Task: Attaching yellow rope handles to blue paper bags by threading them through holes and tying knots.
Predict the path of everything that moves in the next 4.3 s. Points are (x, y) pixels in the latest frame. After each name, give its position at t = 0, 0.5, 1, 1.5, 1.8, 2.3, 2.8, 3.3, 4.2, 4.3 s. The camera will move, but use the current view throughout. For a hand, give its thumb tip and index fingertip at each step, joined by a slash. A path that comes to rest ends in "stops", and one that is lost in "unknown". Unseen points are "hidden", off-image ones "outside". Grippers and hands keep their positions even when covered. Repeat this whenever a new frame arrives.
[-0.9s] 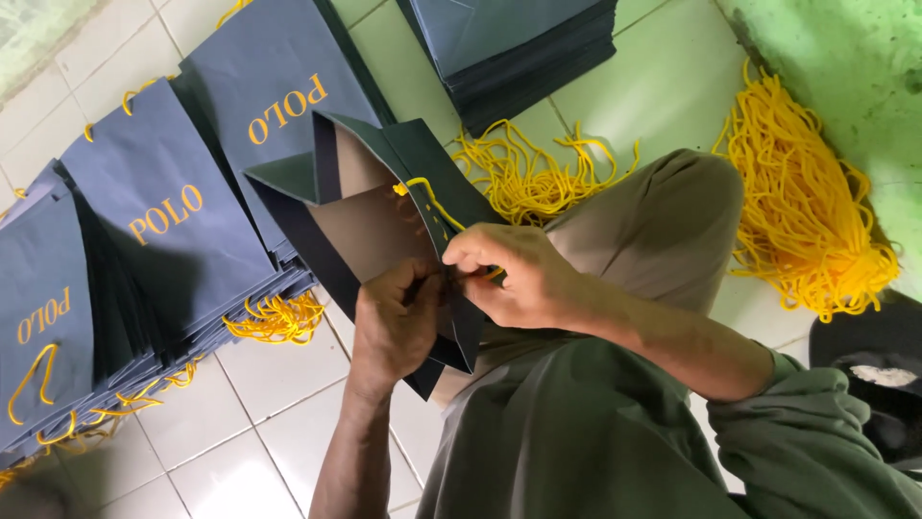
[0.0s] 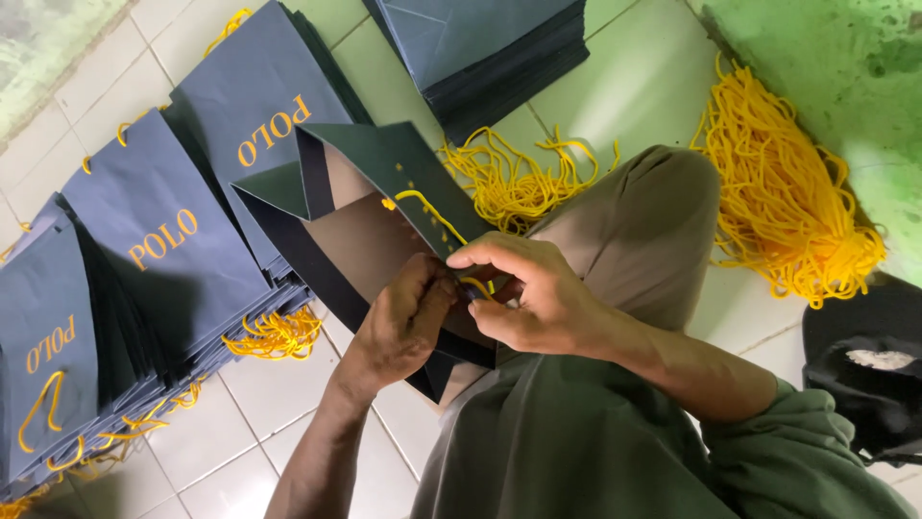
open blue paper bag: (375, 242) (374, 245) (368, 241) (375, 232) (375, 228) (382, 195) (413, 199) (391, 198) (387, 194) (386, 202)
yellow rope handle: (452, 234) (445, 235) (436, 225) (438, 220) (441, 217) (481, 179) (468, 173) (443, 180) (441, 179) (439, 189)
left hand: (444, 279)/(454, 296) (457, 269)/(455, 282) (452, 270)/(447, 279) (433, 271)/(444, 271) (443, 272)/(445, 272) (452, 262)/(461, 267) (443, 221)/(448, 226) (446, 238)/(454, 232) (422, 251)/(420, 247) (420, 252)/(422, 252)
right hand: (475, 307)/(453, 258) (482, 290)/(459, 253) (479, 283)/(447, 238) (477, 282)/(446, 234) (480, 284)/(454, 229) (485, 226)/(478, 236) (476, 224)/(486, 232) (451, 244)/(450, 234) (436, 245)/(423, 242) (434, 246)/(432, 238)

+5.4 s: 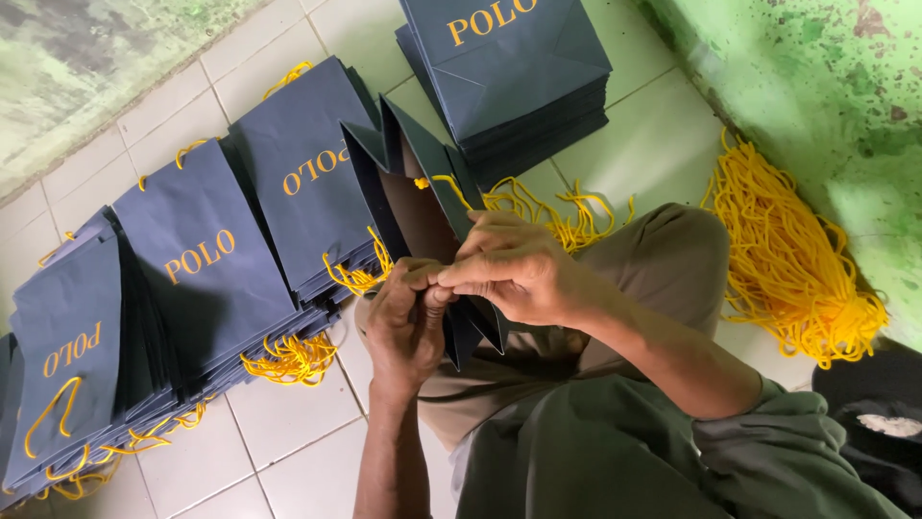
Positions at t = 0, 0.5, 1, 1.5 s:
open blue paper bag: (424, 219) (419, 226) (419, 227) (410, 236)
yellow rope handle: (464, 203) (462, 214) (458, 212) (450, 218)
left hand: (442, 277)/(453, 278) (466, 293)/(456, 288) (460, 285)/(463, 288) (440, 265)/(438, 275)
right hand: (449, 284)/(438, 286) (462, 284)/(457, 284) (470, 288)/(464, 275) (455, 284)/(449, 268)

